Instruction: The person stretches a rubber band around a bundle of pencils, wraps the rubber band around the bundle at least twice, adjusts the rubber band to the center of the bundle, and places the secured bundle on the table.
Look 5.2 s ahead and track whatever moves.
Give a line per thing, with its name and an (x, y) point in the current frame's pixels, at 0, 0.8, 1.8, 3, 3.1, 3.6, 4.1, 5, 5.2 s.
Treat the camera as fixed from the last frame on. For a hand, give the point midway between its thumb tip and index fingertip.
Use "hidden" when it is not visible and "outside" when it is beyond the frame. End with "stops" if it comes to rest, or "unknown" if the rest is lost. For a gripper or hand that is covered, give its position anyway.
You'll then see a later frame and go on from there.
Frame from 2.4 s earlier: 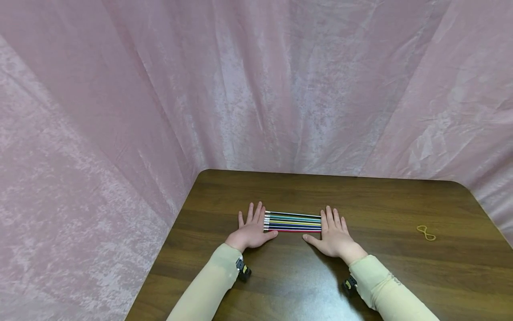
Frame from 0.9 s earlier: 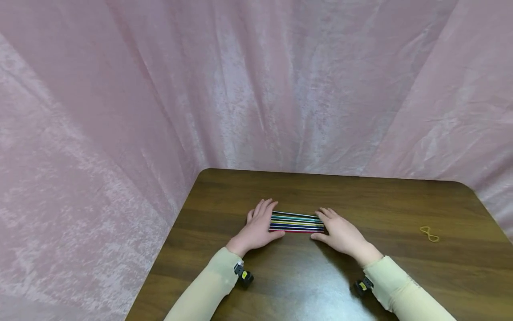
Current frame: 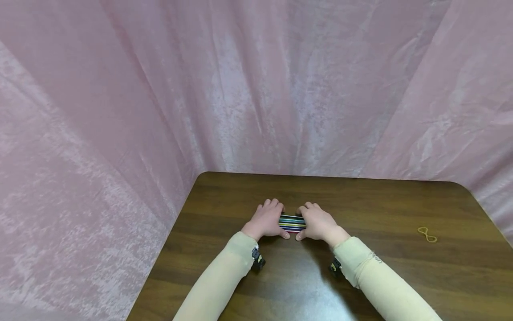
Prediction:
right hand: (295, 226) (294, 228) (295, 233) (297, 231) (298, 230) (298, 225) (300, 221) (302, 220) (304, 216)

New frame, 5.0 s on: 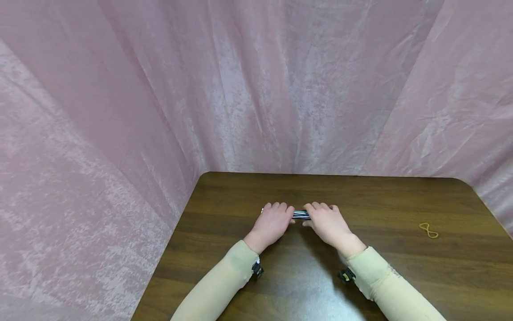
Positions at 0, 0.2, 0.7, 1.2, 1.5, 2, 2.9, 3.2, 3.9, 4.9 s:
right hand: (303, 217) (305, 213) (328, 214) (357, 217) (347, 216) (323, 216) (317, 214) (325, 216) (321, 217) (314, 212)

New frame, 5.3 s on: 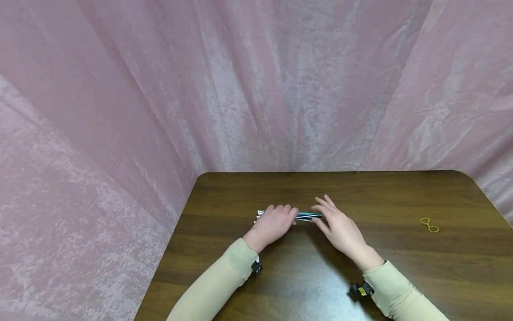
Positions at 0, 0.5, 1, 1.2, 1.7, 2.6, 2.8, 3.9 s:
bundle of colored pencils: (289, 216) (289, 216) (290, 217) (288, 217) (287, 215) (287, 217) (287, 217) (277, 213)
left hand: (292, 218) (291, 217) (293, 217) (294, 217) (293, 216) (291, 213) (290, 213) (281, 213)
right hand: (310, 213) (311, 213) (311, 217) (310, 216) (312, 217) (314, 218) (316, 217) (429, 224)

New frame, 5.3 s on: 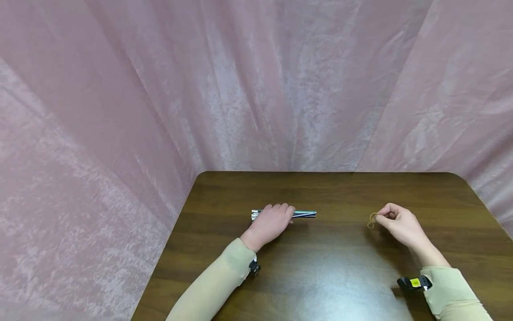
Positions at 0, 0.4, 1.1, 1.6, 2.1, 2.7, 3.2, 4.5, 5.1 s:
bundle of colored pencils: (284, 214) (288, 216) (292, 218) (291, 221) (289, 223) (286, 222) (287, 220) (287, 216) (275, 213)
yellow rubber band: (373, 220) (353, 220) (326, 222) (322, 220) (320, 219) (320, 218) (318, 218) (303, 219) (290, 221)
left hand: (288, 216) (292, 218) (297, 220) (296, 225) (293, 224) (290, 223) (290, 220) (291, 218) (279, 212)
right hand: (372, 217) (346, 214) (321, 217) (317, 218) (317, 217) (316, 217) (316, 219) (297, 231) (289, 241)

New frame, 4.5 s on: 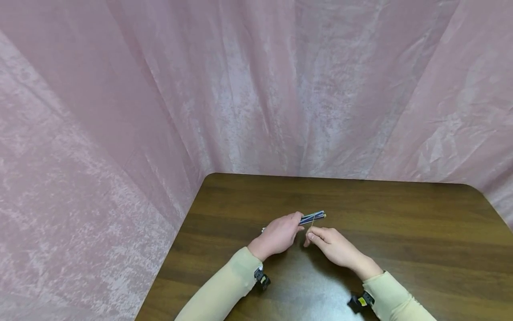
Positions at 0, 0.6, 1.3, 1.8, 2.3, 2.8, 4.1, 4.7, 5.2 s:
bundle of colored pencils: (294, 222) (283, 218) (280, 219) (281, 214) (290, 219) (292, 219) (299, 226) (297, 223) (293, 216)
yellow rubber band: (311, 226) (298, 228) (294, 229) (298, 221) (313, 228) (314, 231) (312, 228) (313, 224) (312, 213)
left hand: (299, 224) (287, 217) (284, 216) (284, 211) (294, 218) (294, 219) (301, 230) (297, 226) (294, 218)
right hand: (304, 238) (296, 249) (289, 243) (308, 216) (314, 213) (308, 217) (310, 226) (310, 223) (312, 222)

